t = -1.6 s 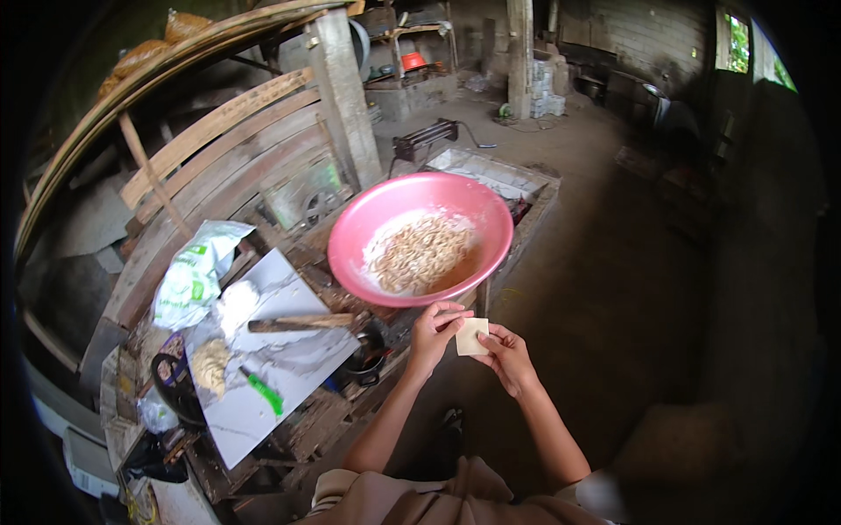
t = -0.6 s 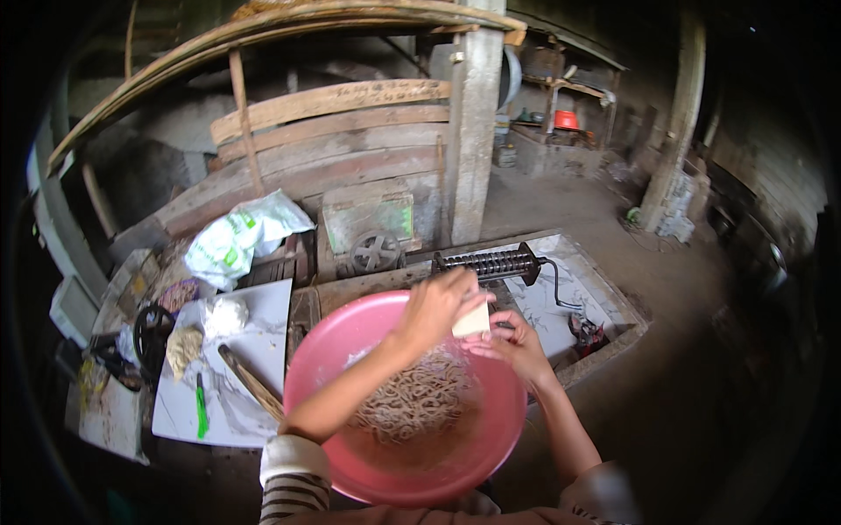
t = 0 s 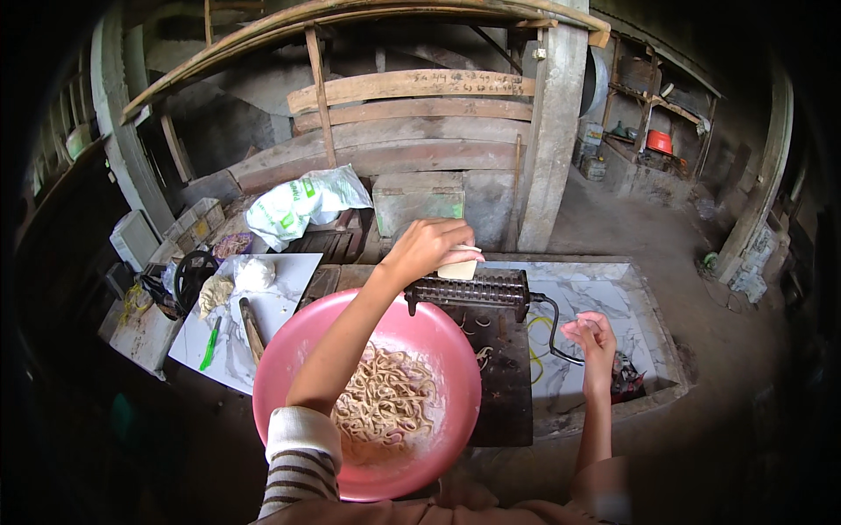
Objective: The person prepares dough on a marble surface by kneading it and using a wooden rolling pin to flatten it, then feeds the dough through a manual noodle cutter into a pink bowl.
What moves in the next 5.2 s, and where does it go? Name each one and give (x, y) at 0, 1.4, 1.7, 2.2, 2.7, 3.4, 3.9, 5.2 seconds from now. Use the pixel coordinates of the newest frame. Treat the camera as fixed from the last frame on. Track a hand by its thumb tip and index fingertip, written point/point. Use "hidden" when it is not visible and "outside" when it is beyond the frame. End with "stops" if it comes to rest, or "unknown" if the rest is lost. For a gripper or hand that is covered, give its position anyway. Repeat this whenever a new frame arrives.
noodle cutter crank handle: (553, 328) (570, 322) (571, 291) (564, 275) (537, 299) (567, 320) (572, 283) (556, 329)
left hand: (477, 259)/(460, 243) (470, 260)/(455, 245) (439, 314)/(449, 325) (425, 301)/(446, 291) (422, 292)/(434, 285) (429, 285)/(443, 274) (425, 286)/(438, 274) (426, 320)/(440, 312)
right hand: (582, 320)/(579, 317) (589, 338)/(596, 332) (605, 259)/(609, 269) (574, 222)/(578, 225) (542, 305)/(547, 302) (587, 351)/(597, 352) (608, 249)/(610, 254) (571, 368)/(578, 365)

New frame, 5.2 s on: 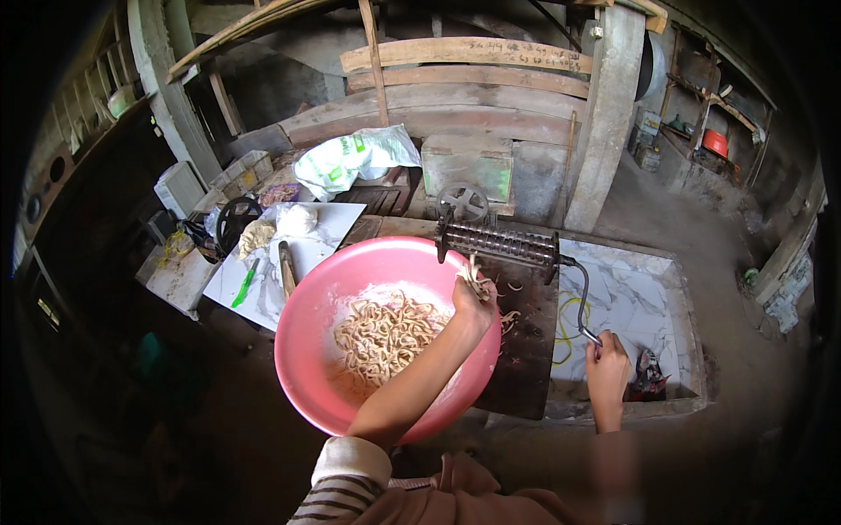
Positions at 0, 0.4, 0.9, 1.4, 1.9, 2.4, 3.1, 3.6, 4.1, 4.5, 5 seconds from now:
handful of cut noodles: (474, 280) (429, 315) (379, 330) (372, 342) (381, 341) hidden hidden hidden hidden hidden hidden
left hand: (456, 276)/(470, 268) (416, 298)/(430, 298) (367, 318)/(383, 316) (363, 326)/(372, 322) (369, 309)/(388, 311) (387, 310)/(385, 307) (281, 441)/(283, 452) (290, 524)/outside (278, 446)/(280, 447) (242, 413)/(245, 414) (229, 251)/(233, 250)
right hand: (593, 346)/(600, 345) (498, 357)/(501, 340) (390, 359)/(390, 344) (404, 353)/(405, 338) (397, 325)/(406, 314) (439, 316)/(425, 306) (418, 477)/(413, 474) (444, 460)/(447, 461) (379, 457)/(381, 461) (328, 413)/(331, 415) (253, 255)/(257, 253)

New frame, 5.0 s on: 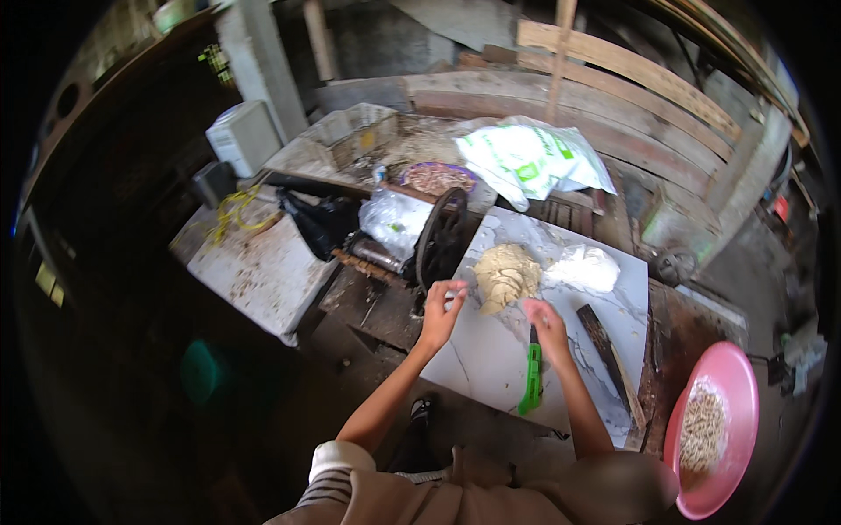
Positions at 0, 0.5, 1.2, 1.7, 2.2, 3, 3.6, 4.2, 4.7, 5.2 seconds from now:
large lump of dough: (507, 276) (517, 293) (518, 284) (515, 293) (510, 271) (524, 277) (525, 271) (524, 272) (533, 270) (533, 276)
left hand: (464, 292)/(462, 286) (520, 263)/(508, 261) (518, 284)/(521, 261) (512, 319)/(497, 263) (507, 264)/(516, 242) (524, 230)/(528, 252) (525, 275)/(522, 240) (526, 296)/(516, 258) (531, 297)/(529, 240) (536, 286)/(538, 255)
right hand: (528, 313)/(524, 306) (542, 266)/(548, 279) (552, 251)/(552, 264) (514, 295)/(539, 270) (502, 280)/(520, 254) (542, 252)/(544, 257) (537, 268)/(550, 266) (533, 260)/(547, 256) (536, 271)/(554, 261) (546, 260)/(555, 268)

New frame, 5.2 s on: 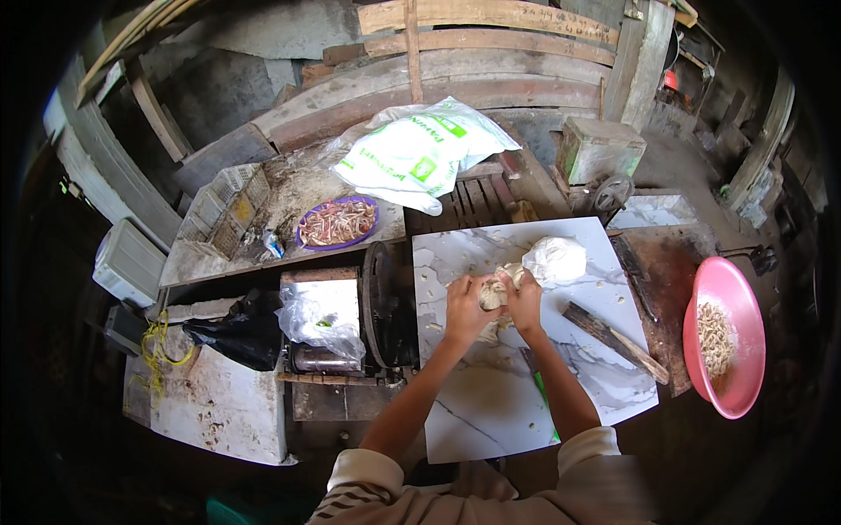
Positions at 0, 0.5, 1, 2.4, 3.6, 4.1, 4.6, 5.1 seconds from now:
small piece of dough: hidden hidden (555, 247) (597, 357) hidden (555, 391) (545, 381) (571, 365)
left hand: (503, 307)/(491, 275) (505, 305)/(494, 277) (506, 305)/(495, 275) (539, 356)/(534, 345) (495, 354)/(516, 338) (480, 357)/(496, 334) (541, 359)/(537, 328) (473, 368)/(467, 325)
right hand: (502, 275)/(513, 276) (512, 267)/(522, 272) (545, 242)/(540, 244) (611, 319)/(606, 348) (530, 381)/(528, 367) (576, 355)/(560, 384) (554, 357)/(569, 332) (581, 330)/(565, 347)

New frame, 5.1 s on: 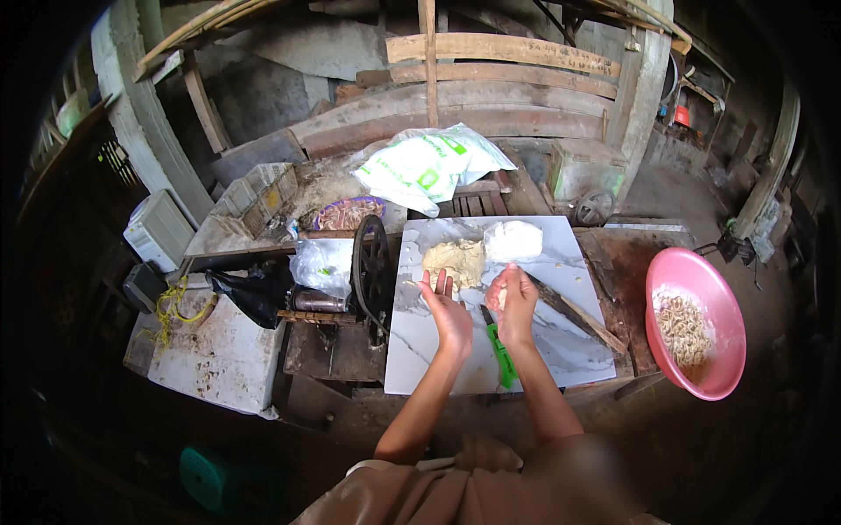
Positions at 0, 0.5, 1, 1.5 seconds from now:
small piece of dough: (502, 298) (489, 307) (488, 319) (481, 316)
left hand: (418, 284)/(426, 271) (472, 260)/(474, 245) (474, 289)/(494, 286) (465, 286)/(487, 280)
right hand: (508, 267)/(496, 281) (500, 264)/(497, 243) (489, 277)/(473, 265) (485, 283)/(463, 270)

